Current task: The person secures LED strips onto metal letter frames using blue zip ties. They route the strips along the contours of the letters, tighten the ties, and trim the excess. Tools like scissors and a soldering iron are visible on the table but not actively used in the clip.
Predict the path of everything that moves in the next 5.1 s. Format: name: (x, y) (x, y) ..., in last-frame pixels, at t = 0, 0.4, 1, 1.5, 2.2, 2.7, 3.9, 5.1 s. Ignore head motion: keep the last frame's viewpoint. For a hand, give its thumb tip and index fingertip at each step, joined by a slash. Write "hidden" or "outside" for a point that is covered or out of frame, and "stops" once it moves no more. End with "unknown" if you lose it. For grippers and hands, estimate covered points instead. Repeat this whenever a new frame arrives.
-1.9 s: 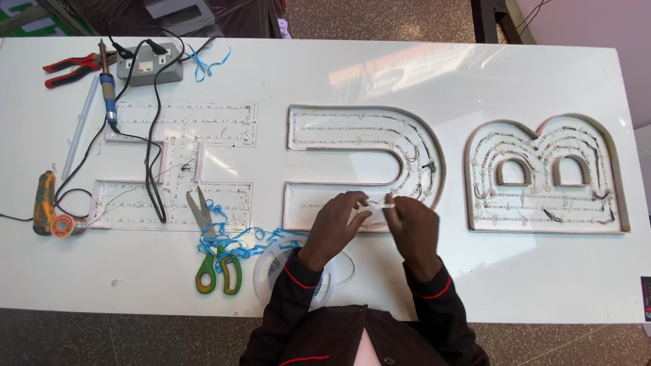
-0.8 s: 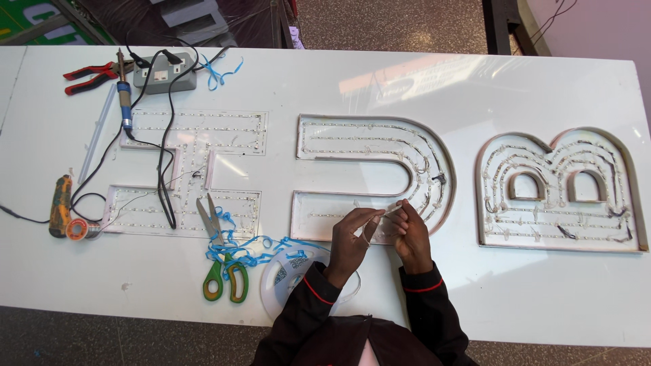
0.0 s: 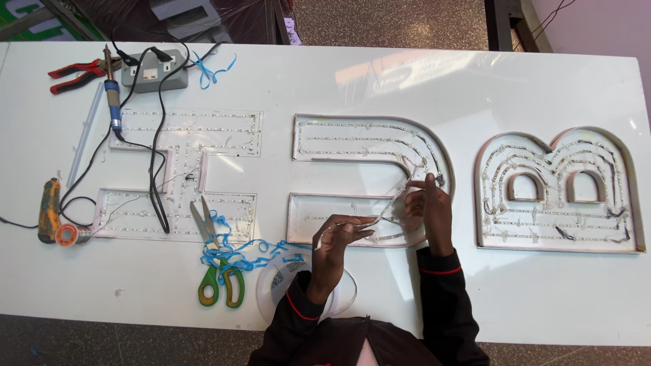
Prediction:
new white LED strip: (341, 228) (355, 243) (349, 232) (363, 238) (364, 236) (374, 251) (360, 243) (357, 247)
old LED strips with wires: (409, 186) (413, 177) (418, 179) (415, 171) (409, 165) (405, 168) (380, 156) (350, 154)
left hand: (350, 223)/(361, 226) (374, 237)/(384, 239) (372, 231)/(383, 233) (379, 235)/(386, 234) (377, 235)/(385, 236) (388, 249)/(396, 249) (374, 239)/(382, 239) (373, 246)/(378, 249)
right hand: (431, 174)/(406, 186) (417, 153)/(412, 162) (430, 147)/(433, 157) (399, 145)/(397, 153) (407, 142)/(411, 142) (396, 156)/(401, 147) (374, 140)/(369, 146) (318, 118)/(335, 123)

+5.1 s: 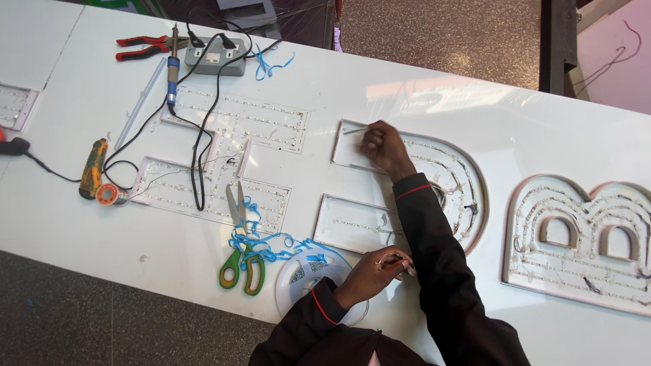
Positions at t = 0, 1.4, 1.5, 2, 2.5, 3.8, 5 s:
new white LED strip: (391, 260) (396, 263) (398, 264) (382, 253) (393, 253) (406, 280) (383, 253)
old LED strips with wires: (392, 168) (407, 178) (424, 182) (450, 191) (444, 246) (433, 220) (438, 221)
left hand: (407, 262)/(412, 266) (414, 268)/(417, 271) (415, 269)/(418, 273) (402, 258)/(403, 261) (408, 256)/(413, 260) (426, 291)/(432, 274) (392, 254)/(398, 247)
right hand: (368, 128)/(383, 136) (400, 137)/(405, 147) (439, 135)/(441, 140) (507, 161)/(496, 180) (457, 292)/(471, 314) (434, 168)/(454, 158) (417, 162)/(424, 170)

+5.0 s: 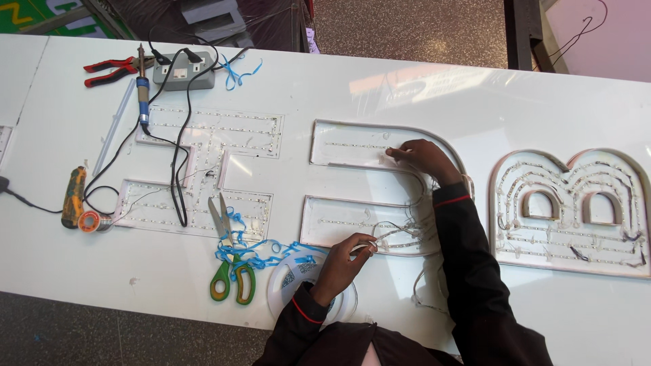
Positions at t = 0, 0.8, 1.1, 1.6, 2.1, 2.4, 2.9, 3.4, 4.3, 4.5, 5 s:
new white LED strip: (364, 247) (362, 251) (365, 256) (387, 293) (360, 262) (345, 250) (347, 254) (347, 254) (347, 254) (347, 254) (358, 253)
old LED strips with wires: (419, 208) (438, 197) (436, 208) (437, 222) (436, 208) (433, 208) (435, 211) (445, 200) stops
left hand: (371, 246)/(377, 239) (372, 253)/(372, 250) (381, 256)/(377, 257) (403, 303)/(407, 295) (369, 266)/(370, 258) (341, 249)/(342, 247) (313, 204)/(309, 203) (313, 204)/(309, 201) (314, 209)/(307, 208) (315, 206)/(310, 208) (382, 232)/(376, 230)
right hand: (388, 153)/(398, 160) (471, 153)/(466, 172) (452, 196)/(453, 205) (464, 213)/(435, 227) (365, 219)/(369, 220) (376, 223)/(378, 213) (392, 220)/(386, 217) (376, 161)/(394, 162) (378, 160)/(392, 156) (377, 160)/(392, 161) (391, 155)/(389, 165)

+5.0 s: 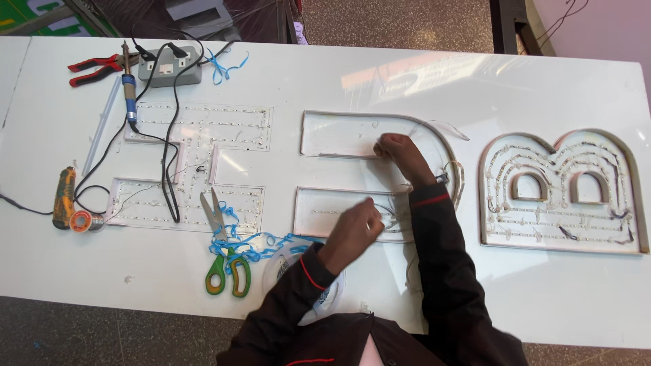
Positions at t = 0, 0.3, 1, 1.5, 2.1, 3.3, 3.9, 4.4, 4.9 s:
new white LED strip: (349, 240) (356, 238) (362, 254) (344, 258) (344, 258) (344, 258) (344, 258) (316, 258) (311, 329)
old LED strips with wires: (439, 181) (439, 181) (439, 181) (439, 181) (439, 181) (431, 202) (423, 201) stops
left hand: (373, 218)/(367, 216) (352, 237)/(348, 239) (363, 245)/(359, 236) (332, 229)/(328, 225) (324, 225)/(314, 218) (343, 226)/(343, 219) (304, 225)/(303, 231) (336, 237)/(328, 232) (329, 227)/(333, 224)
right hand: (379, 142)/(378, 152) (378, 229)/(384, 231) (372, 132)/(380, 122) (376, 125)/(385, 124) (379, 126)/(383, 123) (471, 165)/(465, 159) (345, 214)/(343, 210) (342, 226)/(342, 235) (423, 250)/(439, 222)

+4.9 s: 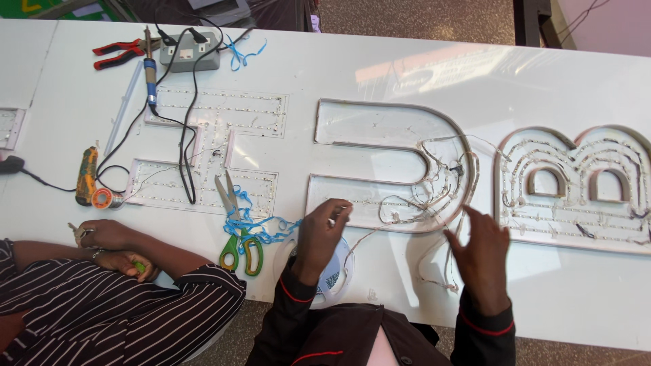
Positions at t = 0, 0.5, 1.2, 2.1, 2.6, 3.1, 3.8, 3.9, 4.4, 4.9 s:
new white LED strip: (351, 249) (370, 249) (356, 223) (345, 193) (334, 167) (342, 163) (338, 165) (338, 164) (336, 158) (329, 163)
left hand: (348, 207)/(351, 205) (360, 211)/(365, 209) (325, 220)/(335, 214) (328, 190)/(329, 188) (314, 175)/(317, 176) (318, 179)/(317, 177) (317, 178)/(316, 175) stops
right hand: (441, 236)/(458, 208) (359, 261)/(358, 267) (365, 264)/(365, 260) (357, 192)/(357, 195) (351, 185)/(354, 187) (353, 179)/(358, 186) (360, 184)/(368, 196) (361, 184)/(369, 196) (369, 180)/(377, 193) (366, 183)/(375, 196)

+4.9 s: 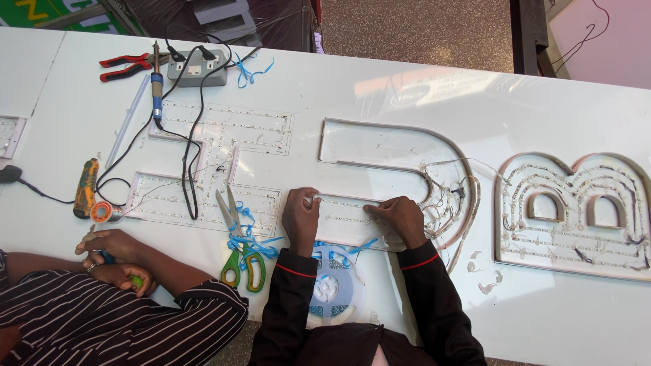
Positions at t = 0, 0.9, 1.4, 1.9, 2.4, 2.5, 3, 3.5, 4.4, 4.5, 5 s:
new white LED strip: (342, 202) (344, 212) (347, 201) (351, 206) (344, 206) (345, 205) (346, 206) (343, 206) (359, 209) (339, 205) (374, 213)
left hand: (318, 200)/(316, 193) (321, 204)/(322, 204) (323, 197)/(324, 198) (327, 204)/(327, 198) (317, 202)/(318, 193) (318, 202)/(321, 194) (317, 203)/(319, 188) (318, 202)/(313, 194) (346, 215)/(349, 208) (365, 226)/(368, 213) (364, 226)/(370, 208)
right hand: (367, 206)/(376, 219) (360, 218)/(366, 227) (374, 207)/(379, 217) (374, 206)/(382, 217) (368, 209)/(377, 221) (369, 208)/(378, 221) (369, 209)/(377, 220) (369, 209)/(378, 221) (368, 208)/(378, 221) (370, 208)/(378, 220) (414, 220)/(417, 201)

